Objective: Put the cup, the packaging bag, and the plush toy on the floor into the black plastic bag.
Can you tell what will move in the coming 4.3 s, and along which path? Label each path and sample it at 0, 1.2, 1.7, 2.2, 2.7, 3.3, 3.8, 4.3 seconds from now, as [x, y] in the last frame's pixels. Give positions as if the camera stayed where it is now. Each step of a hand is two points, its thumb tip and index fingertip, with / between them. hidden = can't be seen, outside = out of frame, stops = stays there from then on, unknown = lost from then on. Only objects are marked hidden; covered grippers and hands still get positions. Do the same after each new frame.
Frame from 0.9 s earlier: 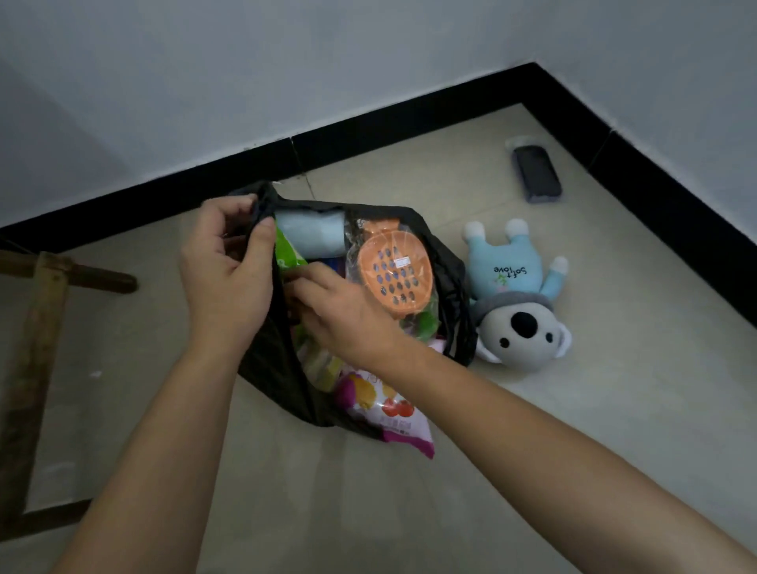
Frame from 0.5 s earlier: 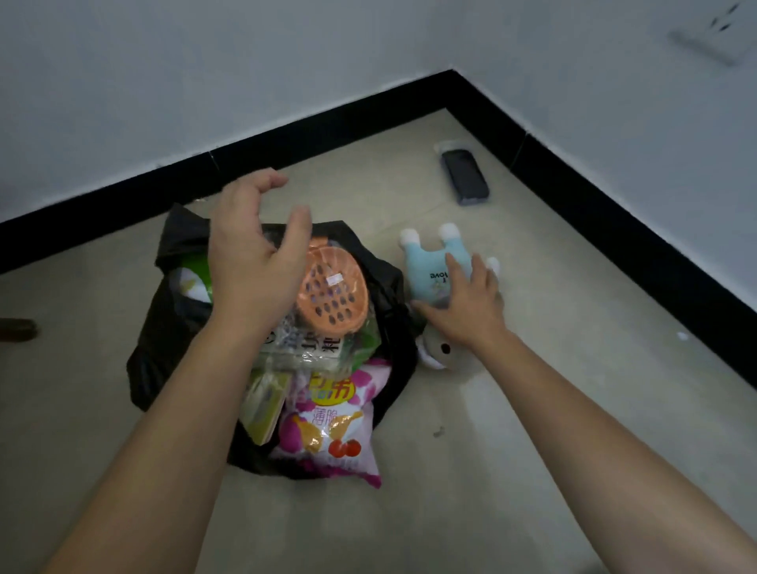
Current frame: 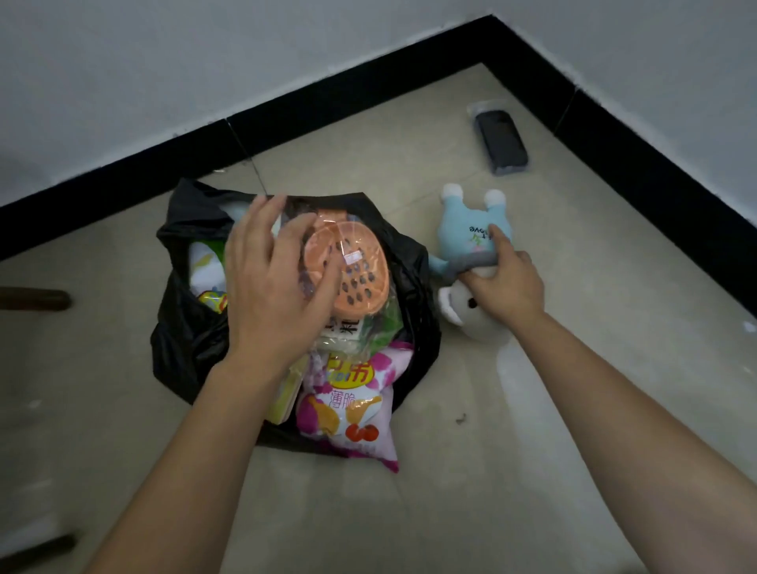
blue and grey koala plush toy: [475, 258] [288, 329] [293, 306] [271, 234] [289, 205] [281, 225] stops
black plastic bag: [296, 320] [288, 319] [296, 313] [301, 283] [311, 269] [307, 272] [357, 310] [357, 310]
dark blue case in clear packaging: [500, 140] [500, 140] [500, 140] [500, 140] [500, 140] [500, 140] [500, 140] [524, 130]
left hand: [334, 255]/[305, 221] [275, 284]/[252, 279] [284, 273]/[228, 243] [346, 297]/[296, 231] [359, 271]/[315, 205] [40, 148]/[18, 123] [372, 111]/[360, 82] [536, 102]/[523, 79]
right hand: [462, 268]/[494, 225] [348, 326]/[342, 287] [427, 265]/[409, 284] [456, 90]/[418, 127] [403, 118]/[384, 150] [425, 75]/[393, 99] [527, 141]/[519, 173] [540, 182]/[547, 176]

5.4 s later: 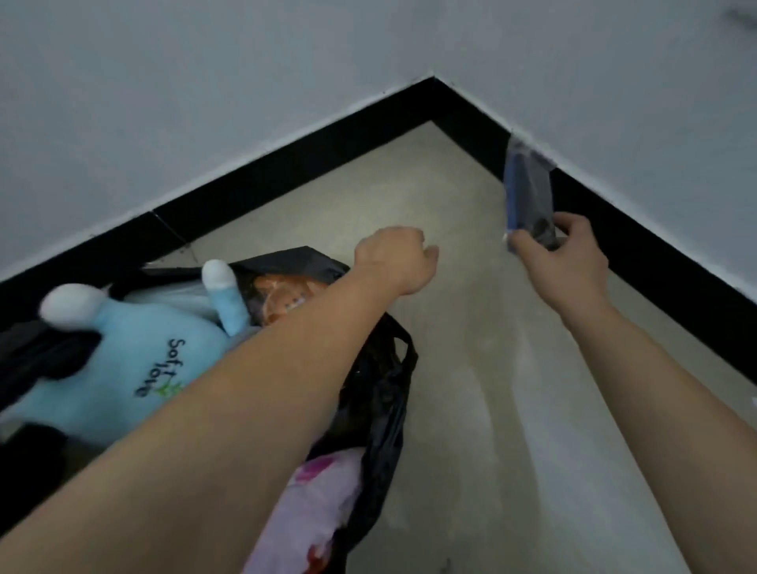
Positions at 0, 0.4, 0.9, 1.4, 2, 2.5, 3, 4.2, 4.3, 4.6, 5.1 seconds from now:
blue and grey koala plush toy: [160, 367] [160, 367] [160, 367] [160, 367] [160, 367] [193, 421] [70, 407] hidden hidden hidden hidden
black plastic bag: [319, 426] [319, 426] [319, 426] [255, 414] [273, 409] [283, 405] [263, 435] hidden hidden hidden hidden
dark blue case in clear packaging: [529, 195] [296, 180] outside outside outside outside outside hidden hidden hidden hidden
left hand: [434, 245]/[415, 242] [114, 247]/[80, 189] outside outside outside [32, 382]/[26, 353] outside unknown
right hand: [513, 232]/[551, 215] [297, 232]/[352, 183] [150, 535]/[150, 423] [63, 532]/[157, 448] [354, 321]/[416, 309] [217, 323]/[215, 301] [112, 329]/[121, 322] unknown

